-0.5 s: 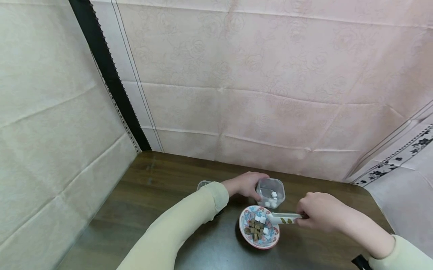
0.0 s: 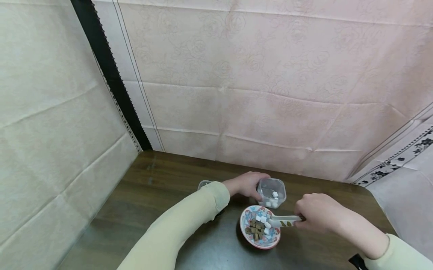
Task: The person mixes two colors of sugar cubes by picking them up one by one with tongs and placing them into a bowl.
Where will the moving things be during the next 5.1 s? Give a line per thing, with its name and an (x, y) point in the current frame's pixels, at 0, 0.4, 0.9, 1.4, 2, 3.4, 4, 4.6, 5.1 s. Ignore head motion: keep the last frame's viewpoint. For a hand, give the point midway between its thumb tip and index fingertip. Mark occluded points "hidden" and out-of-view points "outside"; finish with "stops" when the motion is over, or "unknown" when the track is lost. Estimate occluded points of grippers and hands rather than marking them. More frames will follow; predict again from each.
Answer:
metal tongs with white tips: (286, 221) (285, 203) (282, 187) (275, 188) (274, 190) (284, 190) (286, 214) (280, 222) (287, 193)
white sugar cube: hidden hidden hidden hidden hidden (269, 191) (270, 215) (264, 225) (264, 227)
right hand: (299, 224) (300, 209) (292, 192) (284, 190) (281, 191) (294, 194) (300, 217) (296, 225) (299, 199)

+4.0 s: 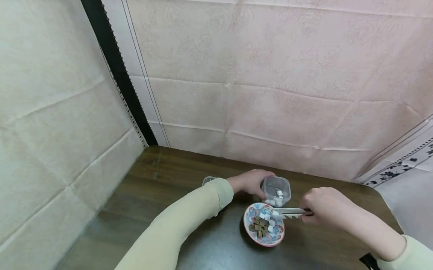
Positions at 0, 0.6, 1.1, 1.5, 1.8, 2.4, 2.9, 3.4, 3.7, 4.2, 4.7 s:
metal tongs with white tips: (292, 213) (285, 221) (293, 192) (283, 187) (278, 190) (277, 191) (277, 190) (286, 185) (293, 186) (294, 208) (288, 223)
white sugar cube: (274, 213) (268, 223) stops
white sugar cube: hidden hidden hidden hidden hidden hidden hidden (272, 186) (275, 186) (274, 208) (269, 225)
right hand: (306, 217) (301, 225) (305, 199) (293, 190) (289, 189) (286, 190) (284, 190) (298, 189) (305, 192) (308, 213) (306, 228)

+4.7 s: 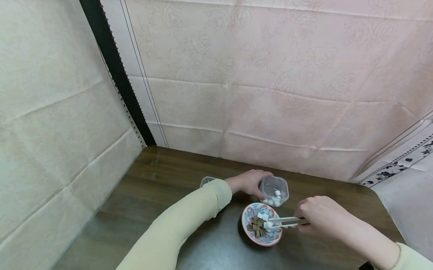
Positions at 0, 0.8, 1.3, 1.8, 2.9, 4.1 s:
metal tongs with white tips: (286, 222) (292, 186) (280, 187) (276, 189) (276, 189) (274, 186)
right hand: (303, 227) (302, 192) (290, 190) (288, 189) (287, 187) (283, 186)

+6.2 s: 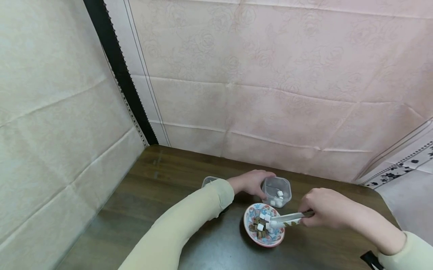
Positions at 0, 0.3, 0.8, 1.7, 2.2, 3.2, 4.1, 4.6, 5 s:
metal tongs with white tips: (292, 218) (288, 222) (294, 208) (287, 190) (283, 191) (279, 188) stops
white sugar cube: (272, 223) (269, 227) (269, 234) stops
right hand: (306, 220) (301, 226) (307, 213) (298, 191) (297, 187) (292, 185) stops

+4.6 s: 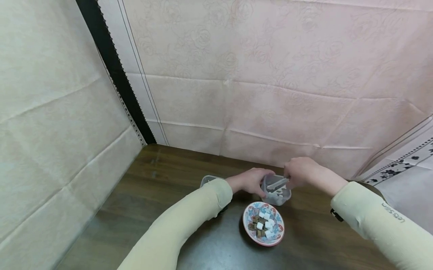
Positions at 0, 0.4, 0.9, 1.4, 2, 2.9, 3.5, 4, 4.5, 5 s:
metal tongs with white tips: (278, 186) (278, 188) (281, 184) (293, 191) (284, 218) (295, 186) (284, 187) (281, 188) stops
white sugar cube: hidden hidden (271, 187) (274, 193) (265, 224) (262, 238) stops
right hand: (290, 185) (288, 185) (293, 185) (304, 196) (297, 220) (307, 193) (296, 187) (290, 186) (286, 186) (287, 186)

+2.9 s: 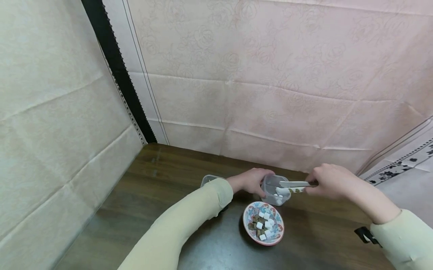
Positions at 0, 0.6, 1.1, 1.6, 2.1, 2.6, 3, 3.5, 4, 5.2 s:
metal tongs with white tips: (296, 186) (284, 187) (282, 188) (279, 189) (279, 188) (284, 185) (286, 200) (277, 212) (285, 201) (281, 186)
white sugar cube: hidden hidden hidden hidden hidden (272, 187) (270, 202) (261, 215) (262, 218) (262, 218)
right hand: (307, 193) (296, 187) (291, 186) (286, 186) (287, 186) (298, 189) (300, 205) (290, 216) (297, 207) (289, 185)

